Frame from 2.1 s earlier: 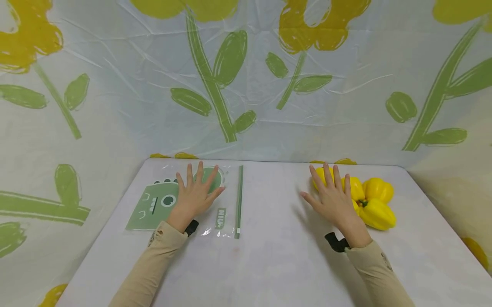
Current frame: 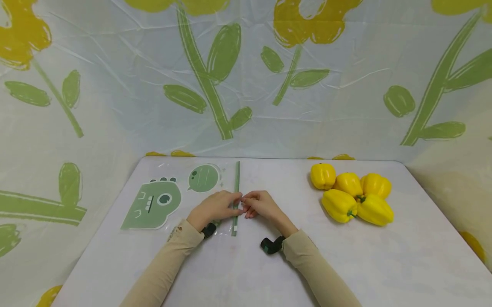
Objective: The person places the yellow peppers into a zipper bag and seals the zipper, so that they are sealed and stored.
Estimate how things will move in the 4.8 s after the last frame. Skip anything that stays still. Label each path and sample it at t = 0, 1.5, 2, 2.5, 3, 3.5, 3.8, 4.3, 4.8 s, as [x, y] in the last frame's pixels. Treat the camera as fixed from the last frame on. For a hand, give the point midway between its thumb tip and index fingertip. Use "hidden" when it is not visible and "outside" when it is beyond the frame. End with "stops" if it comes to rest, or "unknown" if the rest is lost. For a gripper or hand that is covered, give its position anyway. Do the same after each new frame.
left hand: [240, 211] [237, 215] [235, 218] [238, 204] [238, 200] stops
right hand: [242, 202] [240, 207] [242, 207] [243, 204] [243, 195] [243, 194] [243, 193] [242, 194] [252, 185]

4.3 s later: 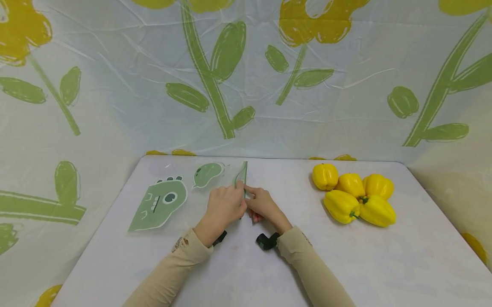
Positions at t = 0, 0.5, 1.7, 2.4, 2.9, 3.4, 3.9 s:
yellow bell pepper: [325, 177] [325, 177] [320, 177] [302, 188] [298, 192] [289, 186] [257, 178]
right hand: [244, 194] [254, 185] [316, 172] [298, 181] [296, 189] [286, 182] [258, 176]

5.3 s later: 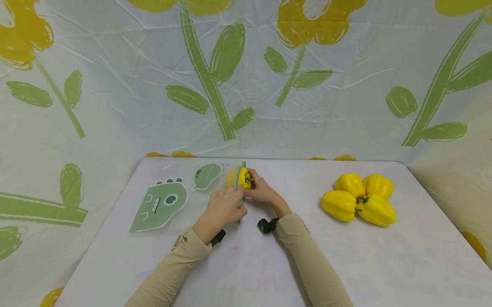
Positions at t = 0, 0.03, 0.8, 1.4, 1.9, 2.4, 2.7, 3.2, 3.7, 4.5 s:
yellow bell pepper: [339, 206] [339, 206] [339, 206] [339, 206] [339, 206] [338, 205] [338, 204] [324, 188] [280, 166] [254, 180]
right hand: [242, 181] [242, 181] [242, 183] [259, 174] [322, 172] [343, 204] [341, 204] [328, 187] [285, 167] [260, 180]

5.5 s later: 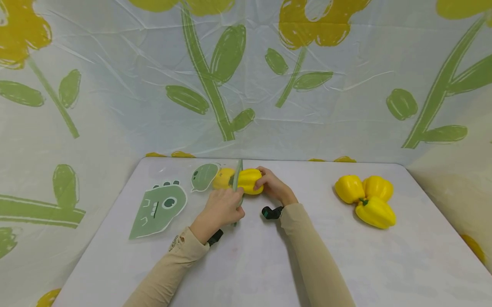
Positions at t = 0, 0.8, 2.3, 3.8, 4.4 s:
yellow bell pepper: [223, 179] [219, 178] [208, 178] [200, 180] [202, 180]
yellow bell pepper: [248, 181] [244, 179] [234, 178] [227, 177] [228, 178]
right hand: [254, 181] [251, 179] [242, 178] stops

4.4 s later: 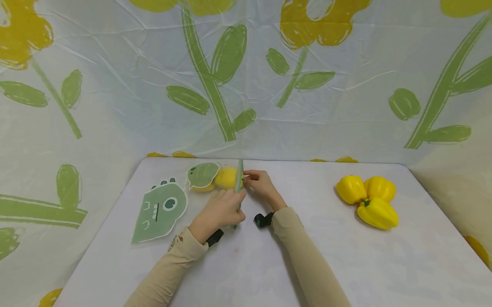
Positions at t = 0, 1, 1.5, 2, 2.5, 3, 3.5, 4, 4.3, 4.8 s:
left hand: [238, 209] [242, 211] [242, 210] [244, 210] [245, 208] [245, 211] [246, 201] stops
right hand: [245, 178] [250, 180] [250, 180] [248, 182] [249, 184] [246, 183] [255, 180] [323, 161] [346, 174] [344, 183]

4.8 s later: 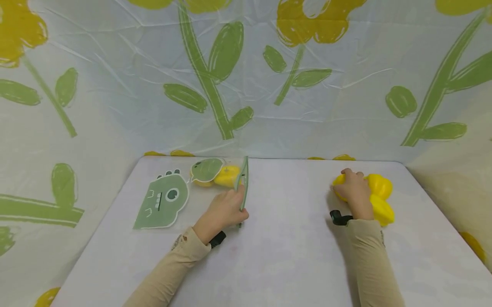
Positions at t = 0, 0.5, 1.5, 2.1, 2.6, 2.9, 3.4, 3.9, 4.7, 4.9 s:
yellow bell pepper: [344, 187] [335, 182] [282, 155] [254, 181] [241, 189] [239, 189] [235, 189] [232, 189] [227, 189] [226, 189]
right hand: [342, 181] [335, 172] [285, 149] [257, 178] [246, 188] [244, 191] [247, 191] [249, 192] [244, 191] [247, 188]

